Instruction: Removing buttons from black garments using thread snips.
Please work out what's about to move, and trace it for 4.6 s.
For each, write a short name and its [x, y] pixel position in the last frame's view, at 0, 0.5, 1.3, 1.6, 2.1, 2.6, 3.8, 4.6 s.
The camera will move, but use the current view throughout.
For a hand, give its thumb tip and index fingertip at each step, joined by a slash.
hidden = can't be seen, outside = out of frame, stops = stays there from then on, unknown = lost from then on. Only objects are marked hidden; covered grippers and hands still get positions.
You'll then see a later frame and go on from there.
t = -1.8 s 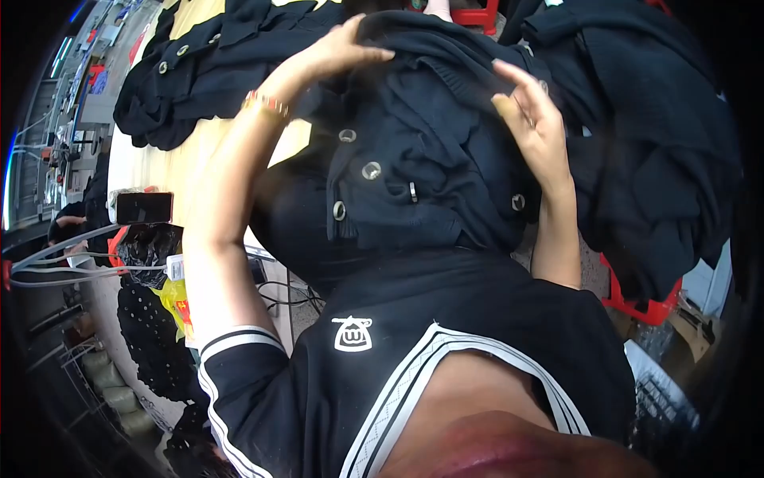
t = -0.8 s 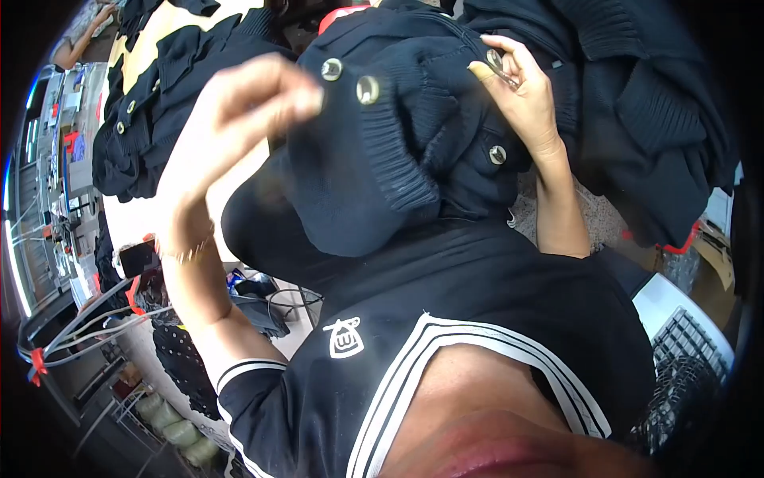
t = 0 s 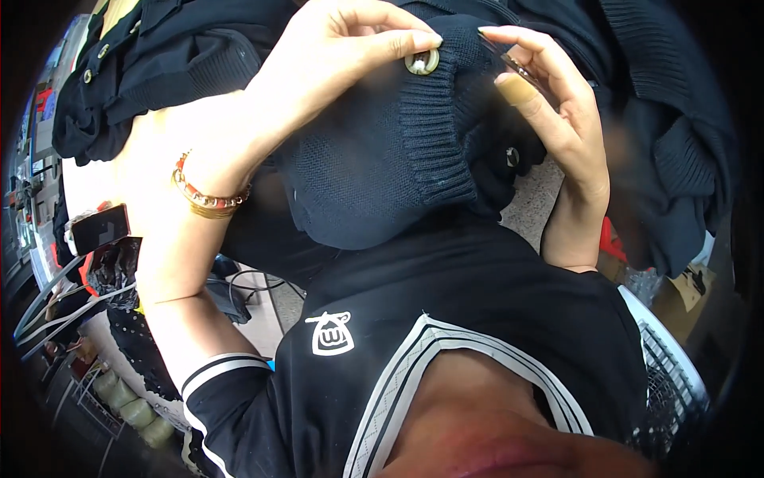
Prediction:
black knit cardigan with buttons: [394, 143] [382, 145] [384, 154] [383, 156] [387, 156] [391, 156] [401, 159] [397, 154]
metal thread snips: [516, 65] [490, 61] [480, 60] [472, 57] [465, 60] [468, 62] [505, 78] [499, 109]
left hand: [414, 43]/[427, 37] [390, 27]/[399, 38] [393, 50]/[394, 44] [390, 50]/[387, 46] [392, 54]/[397, 37] [406, 46]/[401, 39] [410, 90]/[415, 68] [406, 69]/[428, 47]
right hand: [492, 81]/[486, 32] [494, 80]/[470, 34] [491, 80]/[460, 37] [487, 76]/[462, 35] [473, 76]/[459, 32] [476, 73]/[460, 36] [453, 100]/[458, 54] [453, 99]/[445, 77]

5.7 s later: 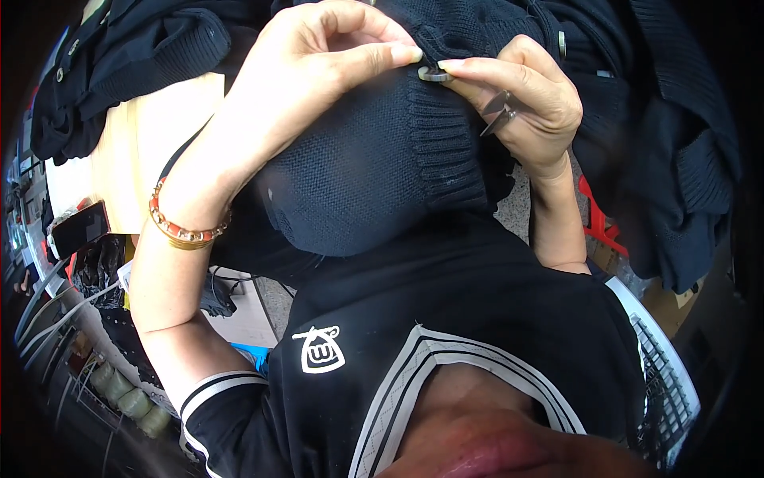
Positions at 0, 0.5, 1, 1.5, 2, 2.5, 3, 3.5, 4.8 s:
metal thread snips: [501, 110] [501, 111] [503, 103] [506, 95] [524, 48] [525, 69] [511, 57] [485, 43] [467, 54]
left hand: [395, 59]/[398, 50] [409, 59]/[409, 57] [394, 46]/[421, 25] [409, 56]/[422, 44] [396, 48]/[406, 32] [418, 57]/[434, 40] [411, 55]/[421, 44] [407, 53]/[410, 35] [396, 54]/[407, 39]
right hand: [484, 87]/[448, 61] [481, 84]/[447, 64] [468, 80]/[446, 61] [463, 88]/[445, 65] [488, 82]/[468, 18] [463, 78]/[462, 51] [472, 73]/[461, 43] [490, 64]/[459, 24] [471, 65]/[456, 25]

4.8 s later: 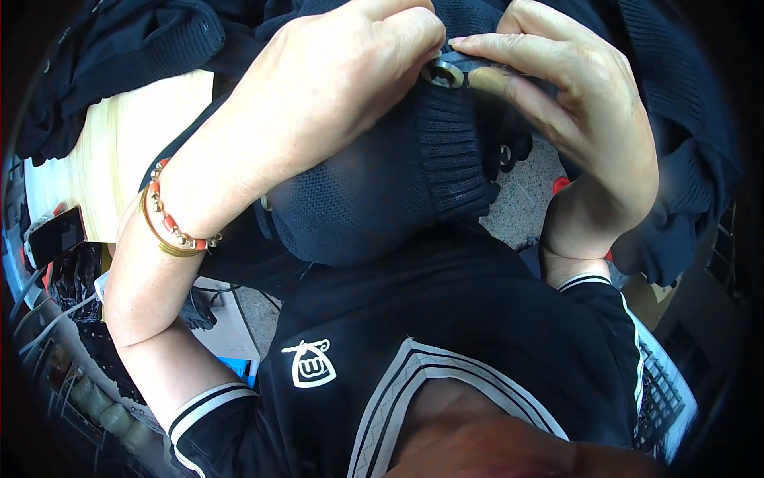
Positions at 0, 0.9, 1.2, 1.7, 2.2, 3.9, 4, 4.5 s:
black knit cardigan with buttons: [394, 167] [367, 122] [369, 123] [401, 129] [448, 162] [435, 171] [438, 180] [434, 188]
metal thread snips: [477, 65] [500, 46] [472, 53] [556, 96] [523, 193] [487, 227] [483, 229] [484, 220]
left hand: [409, 59]/[424, 46] [356, 3]/outside [353, 22]/[350, 14] [365, 39]/[395, 9] [391, 133]/[436, 116] [425, 134]/[439, 96] [427, 151]/[437, 115] [398, 152]/[424, 141]
right hand: [480, 75]/[470, 36] [469, 69]/[465, 12] [435, 65]/[450, 33] [485, 122]/[502, 91] [485, 205]/[481, 180] [464, 229]/[449, 213] stops

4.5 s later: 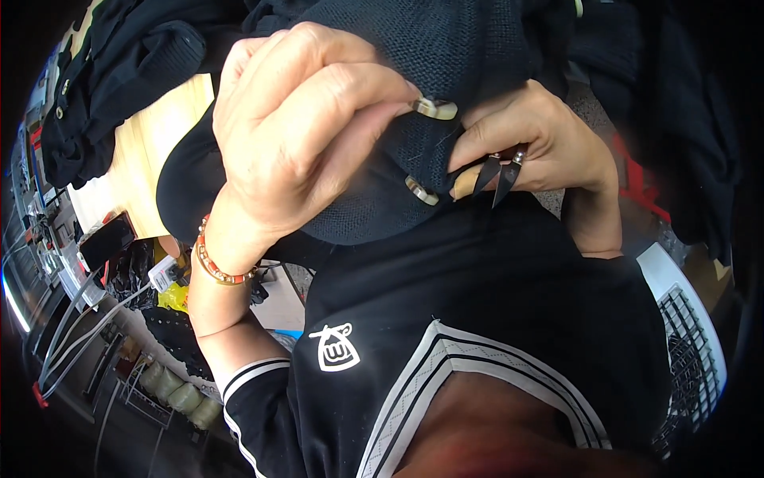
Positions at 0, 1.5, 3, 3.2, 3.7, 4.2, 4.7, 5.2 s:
black knit cardigan with buttons: [424, 137] [444, 152] [378, 122] [384, 131] [412, 127] [389, 134] [394, 138] [379, 157]
metal thread snips: [501, 171] [521, 139] [522, 89] [535, 79] [521, 46] [419, 32] [463, 51] [441, 77]
left hand: [369, 105]/[382, 86] [441, 118]/[449, 105] [353, 55]/[360, 21] [366, 63]/[371, 19] [369, 22]/[368, 16] [322, 19]/[335, 5] [349, 46]/[358, 21] [332, 102]/[330, 69]
right hand: [479, 185]/[450, 167] [489, 131]/[482, 118] [467, 70]/[454, 23] [478, 84]/[463, 23] [471, 77]/outside [419, 48]/outside [447, 79]/[414, 19] [440, 103]/[416, 42]

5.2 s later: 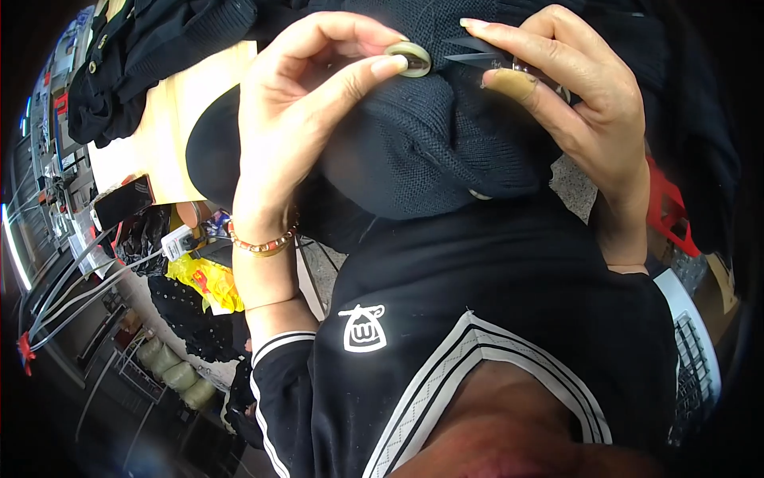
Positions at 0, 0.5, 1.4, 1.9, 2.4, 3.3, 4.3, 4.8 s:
black knit cardigan with buttons: [430, 125] [425, 138] [432, 136] [435, 134] [438, 131] [465, 122] [455, 144] [442, 142]
metal thread snips: [495, 56] [481, 75] [484, 71] [492, 80] [495, 60] [539, 71] [527, 74] [510, 88]
left hand: [389, 68]/[392, 37] [392, 89]/[385, 66] [399, 88]/[396, 65] [386, 59]/[428, 30] [384, 50]/[385, 38] [434, 63]/[427, 52] [408, 92]/[413, 78] [376, 71]/[392, 41]
right hand: [492, 81]/[477, 21] [481, 97]/[464, 35] [491, 99]/[461, 41] [492, 107]/[462, 44] [494, 85]/[484, 23] [510, 86]/[508, 32] [497, 93]/[498, 30] [496, 113]/[482, 53]

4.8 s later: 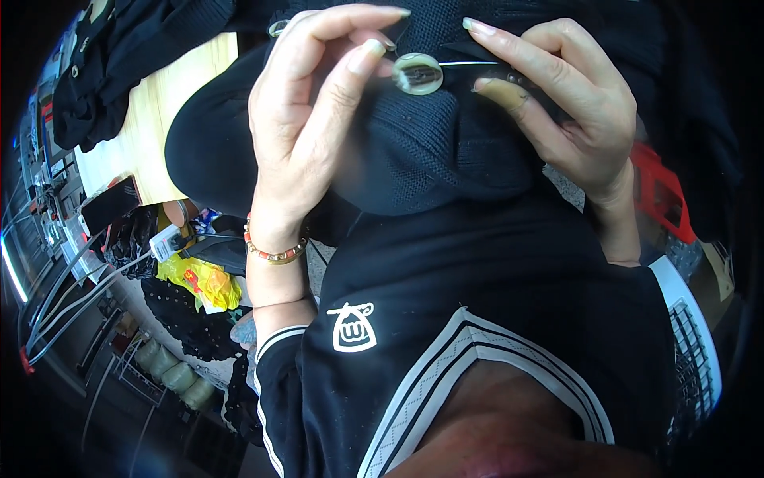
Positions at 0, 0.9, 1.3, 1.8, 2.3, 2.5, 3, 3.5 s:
black knit cardigan with buttons: [430, 125] [429, 120] [431, 125] [416, 125] [457, 92] [443, 74] [480, 91] [462, 95]
metal thread snips: [501, 67] [511, 63] [511, 60] [512, 61] [600, 25] [574, 16] [564, 51] [534, 59]
left hand: [357, 53]/[374, 21] [383, 67]/[407, 40] [388, 60]/[390, 48] [289, 53]/[298, 32] [358, 33]/outside [306, 20]/outside [458, 36]/outside [415, 15]/[420, 7]
right hand: [487, 95]/[470, 30] [487, 90]/[475, 25] [491, 90]/[476, 21] [495, 86]/[483, 14] [579, 40]/outside [558, 37]/outside [528, 58]/[534, 8] [509, 75]/[502, 20]

